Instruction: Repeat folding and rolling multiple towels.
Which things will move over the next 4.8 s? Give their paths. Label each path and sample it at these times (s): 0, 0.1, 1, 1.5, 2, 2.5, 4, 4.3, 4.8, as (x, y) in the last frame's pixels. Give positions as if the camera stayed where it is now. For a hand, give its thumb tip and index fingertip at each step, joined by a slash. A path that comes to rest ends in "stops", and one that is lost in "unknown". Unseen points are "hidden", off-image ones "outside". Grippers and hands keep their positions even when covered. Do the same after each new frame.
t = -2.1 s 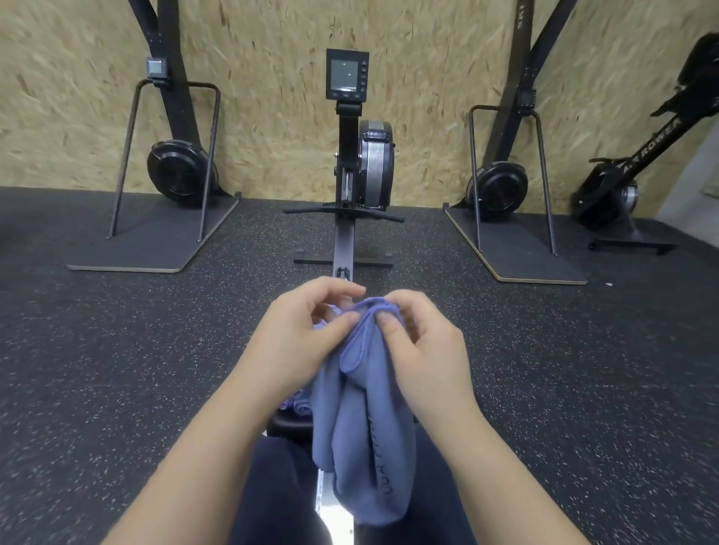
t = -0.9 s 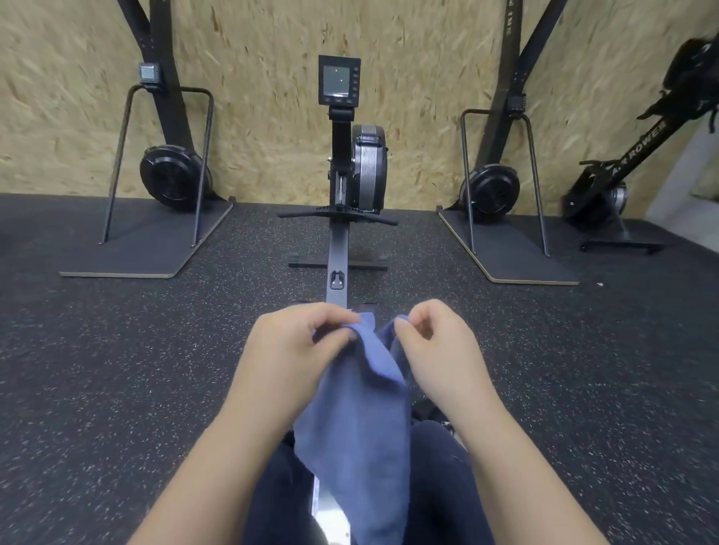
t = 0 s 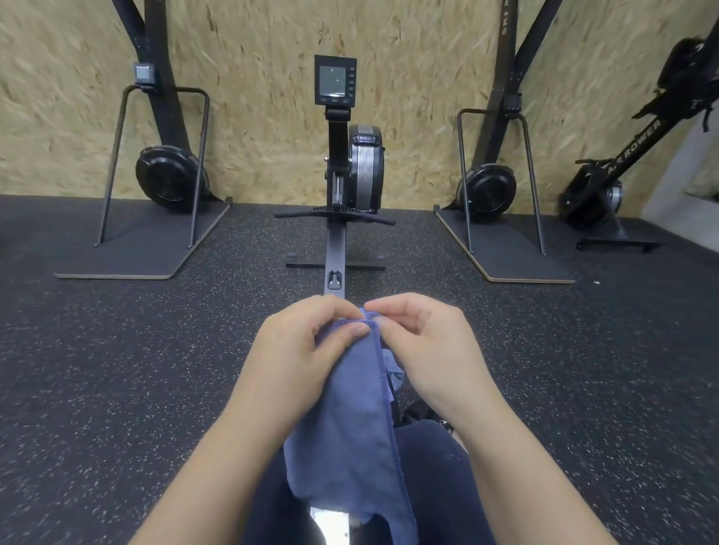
blue microfiber towel: (348, 421) (349, 425) (350, 422) (358, 371) (367, 348) (359, 352) (346, 404) (336, 426) (332, 419)
left hand: (366, 326)/(374, 325) (365, 325)/(370, 325) (376, 311)/(355, 312) (328, 298)/(321, 298) (280, 297)/(268, 295) (272, 282)/(270, 284) (347, 319)/(347, 312) (346, 324)/(345, 305) (346, 326)/(334, 307)
right hand: (368, 320)/(360, 309) (367, 320)/(357, 306) (361, 320)/(365, 306) (425, 269)/(424, 262) (462, 283)/(458, 271) (468, 282)/(463, 285) (357, 317)/(346, 316) (352, 317)/(334, 314) (335, 333)/(333, 327)

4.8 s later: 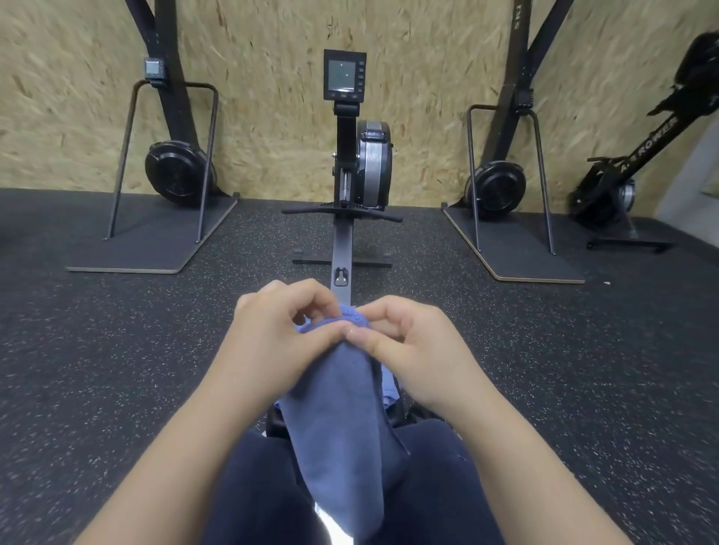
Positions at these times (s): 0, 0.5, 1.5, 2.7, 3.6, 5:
blue microfiber towel: (340, 418) (374, 378) (365, 342) (352, 339) (346, 348) (345, 345)
left hand: (355, 325)/(343, 305) (336, 343)/(336, 332) (332, 315)/(348, 297) (324, 300)/(332, 292) (326, 303)/(327, 291) (326, 391)/(332, 386)
right hand: (344, 332)/(342, 325) (411, 290)/(400, 288) (405, 289)/(398, 285) (385, 291)/(383, 294) (371, 296)/(371, 294) (359, 384)/(350, 369)

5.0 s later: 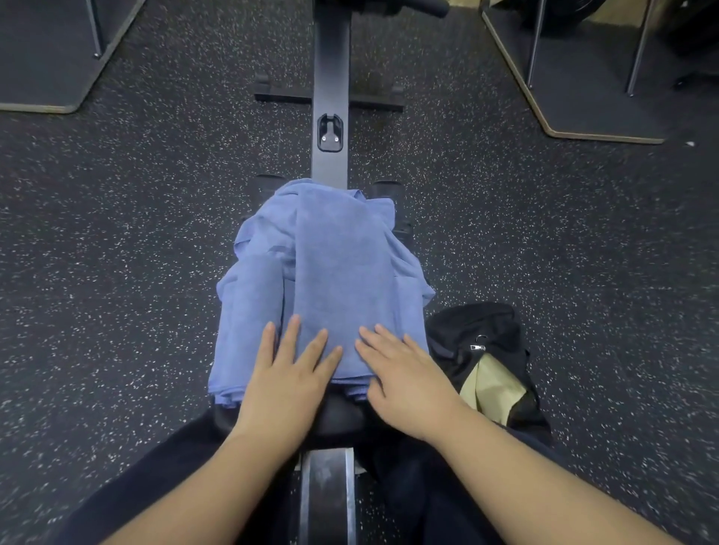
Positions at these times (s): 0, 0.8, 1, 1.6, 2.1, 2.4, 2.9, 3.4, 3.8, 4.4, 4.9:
left hand: (309, 380)/(320, 356) (293, 368)/(297, 369) (291, 384)/(290, 370) (296, 351)/(286, 350) (319, 366)/(306, 365) (320, 362)/(306, 361) (295, 356)/(309, 348) (296, 350)/(306, 342) (295, 365)/(307, 355) (304, 352)/(310, 351) (315, 362)/(314, 354)
right hand: (370, 372)/(351, 331) (394, 364)/(379, 360) (376, 373)/(382, 365) (375, 342)/(384, 353) (375, 356)/(366, 356) (361, 368)/(366, 354) (380, 365)/(367, 350) (379, 347)/(369, 335) (388, 356)/(370, 343) (390, 360)/(380, 346) (366, 370)/(373, 357)

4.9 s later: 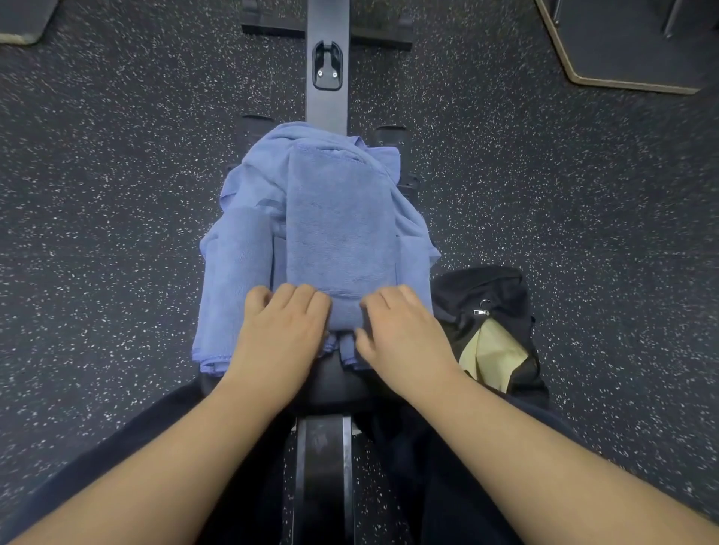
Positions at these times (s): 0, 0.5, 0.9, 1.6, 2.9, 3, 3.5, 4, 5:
blue microfiber towel: (340, 243) (342, 239) (341, 238) (345, 263) (344, 257) (343, 257) (343, 252) (342, 249) (345, 275)
left hand: (310, 328)/(308, 320) (310, 317)/(324, 307) (304, 312)/(326, 295) (319, 327)/(332, 321) (324, 315)/(321, 300) (321, 311)/(321, 299) (312, 320)/(325, 296) (309, 300)/(323, 279) (319, 293)/(334, 286)
right hand: (365, 337)/(373, 323) (382, 325)/(373, 299) (382, 311)/(357, 291) (371, 314)/(352, 308) (390, 322)/(369, 302) (390, 316)/(370, 302) (385, 309)/(366, 293) (375, 310)/(366, 289) (371, 290)/(363, 280)

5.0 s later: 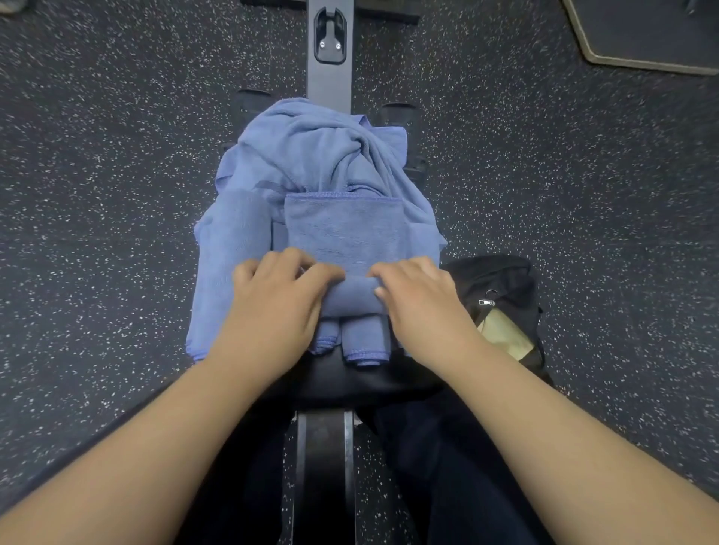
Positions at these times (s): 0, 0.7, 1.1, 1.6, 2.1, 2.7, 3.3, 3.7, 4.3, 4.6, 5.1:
blue microfiber towel: (348, 264) (346, 256) (346, 256) (343, 252) (344, 249) (348, 273) (349, 322) (352, 311) (348, 298) (342, 293) (328, 283)
left hand: (321, 284)/(336, 276) (321, 293)/(322, 276) (321, 283)/(325, 261) (313, 274)/(316, 265) (321, 281)/(331, 249) (322, 298)/(336, 271) (322, 351)/(332, 324) (323, 330)/(334, 315) (319, 313)/(333, 295) (317, 306)/(324, 289) (279, 284)/(281, 238)
right hand: (375, 281)/(368, 269) (378, 290)/(369, 277) (372, 301)/(365, 263) (371, 281)/(362, 252) (374, 268)/(362, 240) (385, 303)/(362, 271) (375, 353)/(358, 313) (374, 322)/(365, 298) (378, 307)/(361, 291) (371, 314)/(356, 282) (356, 326)/(353, 269)

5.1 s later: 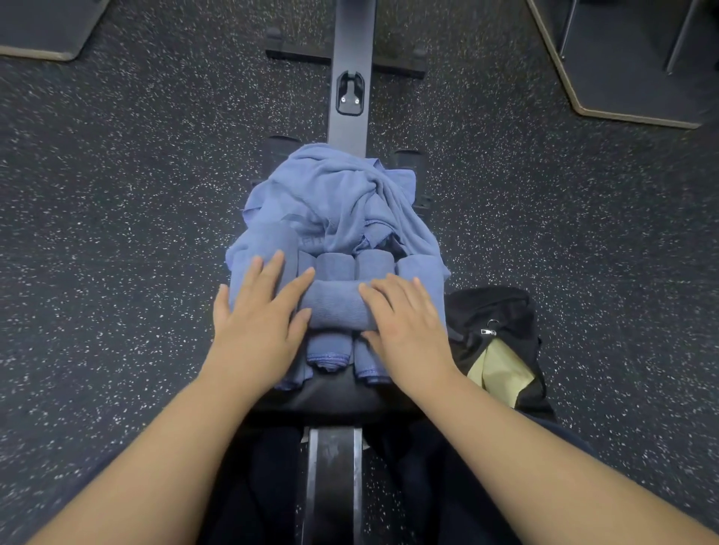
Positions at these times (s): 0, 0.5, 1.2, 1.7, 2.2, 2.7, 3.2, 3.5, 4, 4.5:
blue microfiber towel: (346, 306) (345, 286) (340, 275) (322, 281) (314, 280) (310, 283) (311, 286) (308, 285) (309, 285) (316, 289)
left hand: (305, 305)/(307, 264) (284, 297)/(288, 251) (319, 322)/(323, 296) (297, 290)/(302, 238) (281, 284)/(289, 242) (291, 282)/(292, 246) (305, 281)/(306, 245) (281, 285)/(287, 241) (303, 285)/(296, 244) (309, 283)/(298, 244)
right hand: (370, 347)/(368, 294) (345, 301)/(362, 276) (329, 290)/(359, 276) (300, 301)/(340, 260) (297, 300)/(329, 246) (301, 289)/(320, 243) (322, 297)/(318, 257) (293, 317)/(318, 259) (296, 310)/(318, 258) (337, 253)/(336, 228)

